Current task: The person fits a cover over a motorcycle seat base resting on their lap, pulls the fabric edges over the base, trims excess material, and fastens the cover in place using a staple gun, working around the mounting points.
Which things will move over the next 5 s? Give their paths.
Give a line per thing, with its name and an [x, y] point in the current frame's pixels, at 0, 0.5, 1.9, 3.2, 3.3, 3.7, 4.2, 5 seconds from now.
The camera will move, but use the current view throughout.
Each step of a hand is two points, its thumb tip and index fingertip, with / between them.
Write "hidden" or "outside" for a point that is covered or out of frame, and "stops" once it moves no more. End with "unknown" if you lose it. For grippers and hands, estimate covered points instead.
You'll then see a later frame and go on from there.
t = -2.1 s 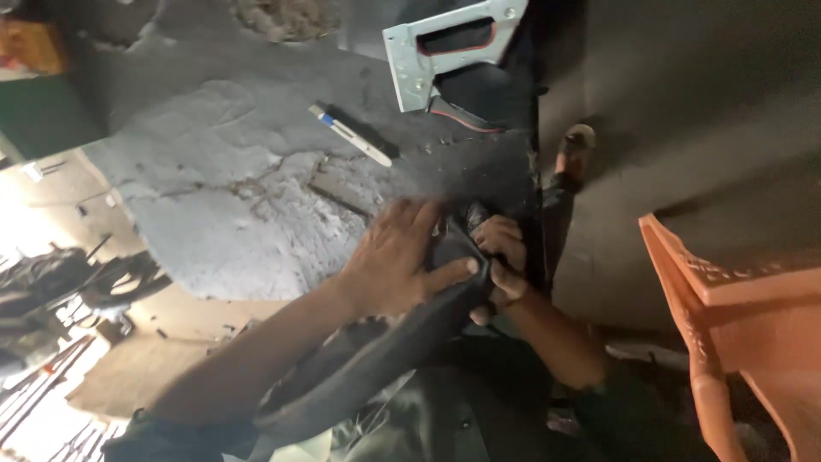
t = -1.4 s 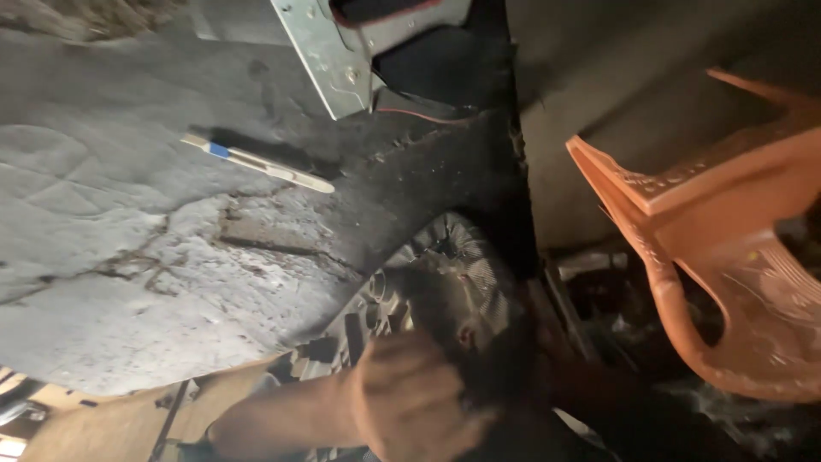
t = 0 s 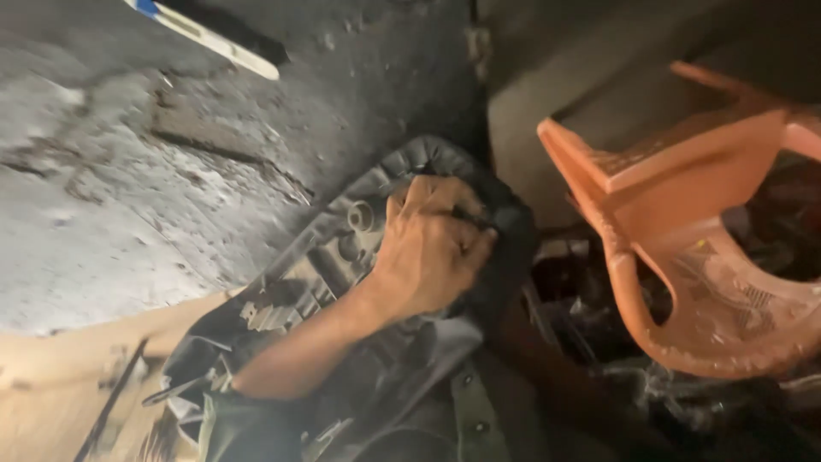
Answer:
motorcycle seat with black cover: [340, 302] [350, 293] [371, 275] [403, 254] [399, 255] [422, 243] [385, 265] [390, 257]
silver staple gun: [401, 37] [401, 37] [551, 126] outside [570, 15] [570, 15] [570, 15] [579, 33]
left hand: [495, 250]/[481, 260] [488, 151]/[471, 124] [524, 134]/[517, 131] [529, 100]/[514, 98] [520, 101]/[508, 98] [555, 192]/[539, 163] [523, 175]/[527, 155] [523, 181]/[472, 144]
right hand: [467, 226]/[460, 224] [543, 146]/[532, 147] [586, 129]/[582, 113] [586, 88]/[576, 34] [563, 158]/[537, 130] [559, 151]/[539, 146] [527, 151]/[528, 139] [568, 60]/[599, 24]

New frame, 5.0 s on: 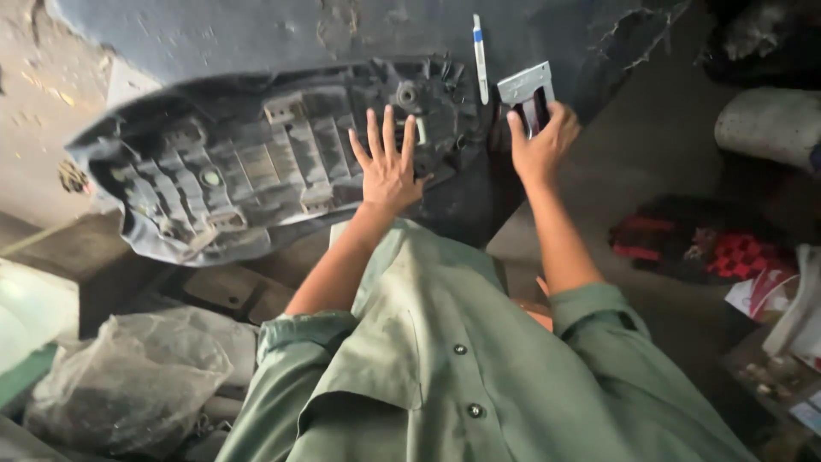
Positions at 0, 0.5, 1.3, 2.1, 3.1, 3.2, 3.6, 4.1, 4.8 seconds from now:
motorcycle seat with black cover: [276, 157] [270, 157] [262, 153] [256, 154] [263, 158] [267, 153] [258, 157] [253, 171] [273, 151]
silver staple gun: [527, 100] [536, 100] [482, 182] [474, 186] [454, 222] [443, 212] [434, 190] [448, 201] [518, 183]
left hand: [427, 181]/[411, 115] [430, 181]/[419, 116] [414, 164]/[421, 114] [422, 180]/[419, 113] [407, 186]/[407, 172] [406, 183]/[409, 168] [392, 171]/[396, 136] [381, 192]/[388, 116] [422, 188]/[404, 129]
right hand: [511, 115]/[541, 104] [498, 124]/[541, 108] [471, 191]/[478, 201] [452, 195]/[453, 200] [443, 243]/[448, 231] [432, 225]/[441, 231] [416, 199]/[421, 203] [443, 207]/[455, 208] [526, 205]/[522, 179]

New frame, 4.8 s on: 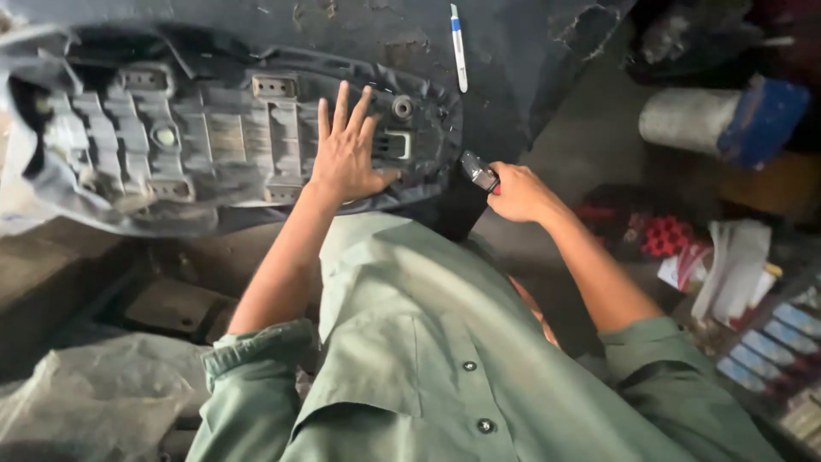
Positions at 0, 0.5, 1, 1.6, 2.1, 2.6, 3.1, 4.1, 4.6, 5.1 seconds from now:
motorcycle seat with black cover: [231, 135] [231, 124] [231, 131] [237, 147] [250, 158] [235, 176] [210, 151] [251, 13] outside outside
silver staple gun: [482, 175] [474, 165] [488, 161] [436, 20] stops
left hand: [395, 176]/[375, 115] [403, 174]/[379, 122] [415, 182]/[381, 135] [398, 175]/[372, 137] [166, 268]/[202, 229] [93, 231]/[116, 200] [270, 192]/[174, 131] [242, 124]/[228, 111] [165, 38]/[155, 37] outside
right hand: [496, 192]/[490, 167] [485, 182]/[478, 169] [488, 160]/[489, 152] [444, 121]/[451, 109] [421, 131]/[435, 107] [424, 158]/[431, 148] [419, 152]/[395, 150] [352, 24]/[344, 43] outside outside

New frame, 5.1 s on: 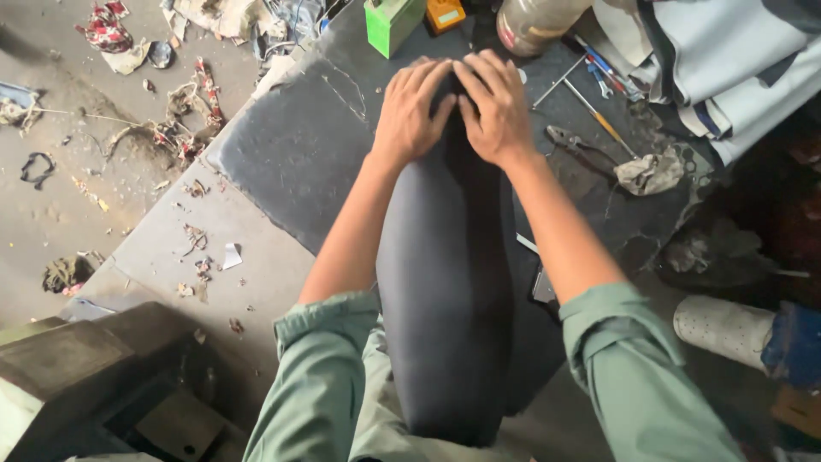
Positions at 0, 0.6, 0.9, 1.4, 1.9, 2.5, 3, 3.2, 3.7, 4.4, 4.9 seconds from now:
motorcycle seat with black cover: [446, 250] [447, 234] [450, 245] [437, 227] [423, 296] [432, 320] [458, 400] [459, 411] [465, 381] [460, 378] [457, 374]
silver staple gun: [544, 287] [544, 287] [544, 287] [544, 287] [544, 287] [544, 287] [544, 287] [544, 287] [594, 314] [536, 415] [517, 403]
left hand: [451, 99]/[445, 60] [451, 60]/[436, 71] [427, 87]/[412, 65] [397, 277]/[376, 285] [518, 396]/[491, 346] [377, 422]/[379, 407] [400, 430]/[404, 442] [407, 433]/[413, 437] [402, 435]/[415, 427] [403, 438]/[403, 434] [401, 435]/[401, 433]
right hand: [461, 99]/[459, 63] [470, 52]/[481, 62] [464, 100]/[500, 45] [510, 254]/[496, 249] [486, 257]/[465, 251] [509, 331]/[506, 315] [544, 392]/[529, 370] [548, 382]/[535, 362] [557, 400]/[588, 363] outside outside

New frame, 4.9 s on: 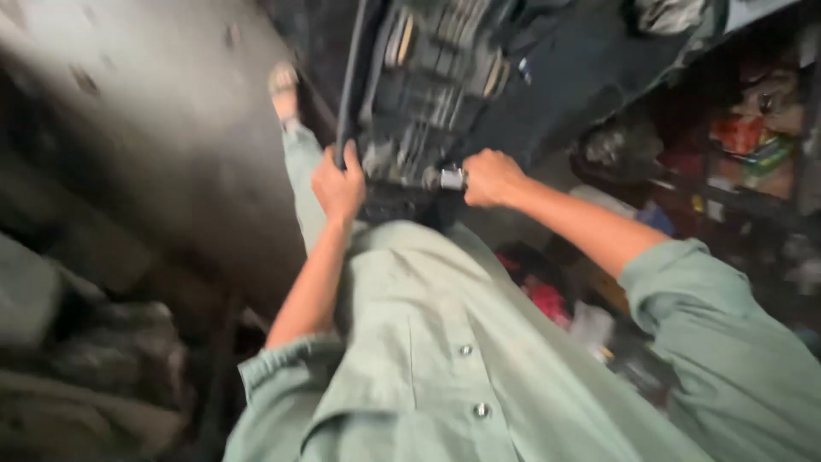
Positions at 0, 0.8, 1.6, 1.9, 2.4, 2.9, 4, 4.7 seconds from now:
motorcycle seat with black cover: [430, 90] [432, 5] outside outside outside [460, 8] [414, 54] [413, 3]
silver staple gun: [452, 178] [517, 29] [529, 19] [514, 125] [549, 199] [540, 230] [393, 148] [423, 145]
left hand: [351, 144]/[347, 152] [368, 8]/outside outside outside [424, 81]/[410, 39] [423, 114]/[401, 100] [353, 144]/[354, 145] [310, 45]/[329, 47]
right hand: [478, 204]/[478, 196] [540, 39]/[545, 26] [538, 36]/[550, 9] [500, 141]/[509, 142] [538, 202]/[536, 203] [543, 229]/[541, 230] [392, 142]/[387, 150] [410, 158]/[402, 149]

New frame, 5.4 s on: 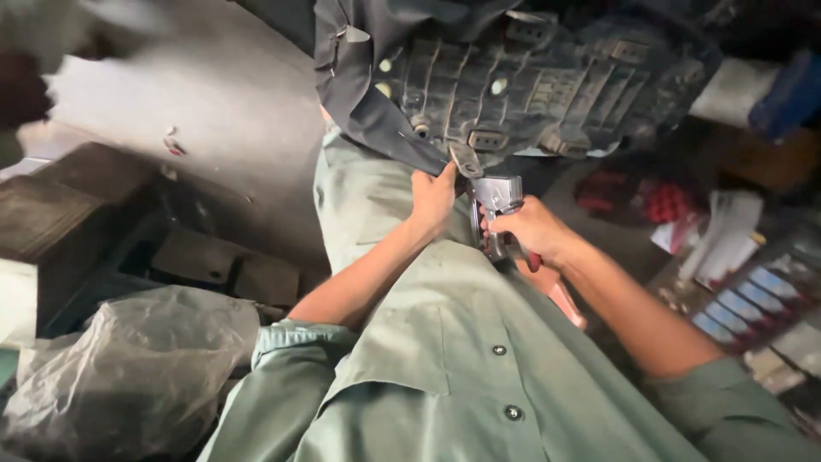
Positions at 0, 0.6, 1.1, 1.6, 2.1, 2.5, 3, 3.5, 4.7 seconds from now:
motorcycle seat with black cover: [513, 83] [517, 96] [490, 124] [509, 138] [514, 80] [525, 46] [540, 22] outside outside
silver staple gun: [500, 212] [513, 218] [514, 226] [504, 239] [533, 227] [551, 187] [553, 146] [459, 104] [449, 77]
left hand: [455, 163]/[456, 168] [469, 176]/[468, 184] [467, 201]/[469, 199] [463, 228]/[475, 224] [473, 172]/[475, 169] [438, 126]/[450, 126] [376, 56]/[385, 55] [415, 50]/[402, 42] [412, 64]/[412, 62]
right hand: [490, 227]/[480, 214] [502, 237]/[495, 212] [500, 244]/[497, 235] [483, 250]/[492, 245] [524, 265]/[515, 239] [552, 225]/[537, 186] [552, 185]/[535, 148] [457, 132]/[454, 133] [438, 99]/[435, 101]

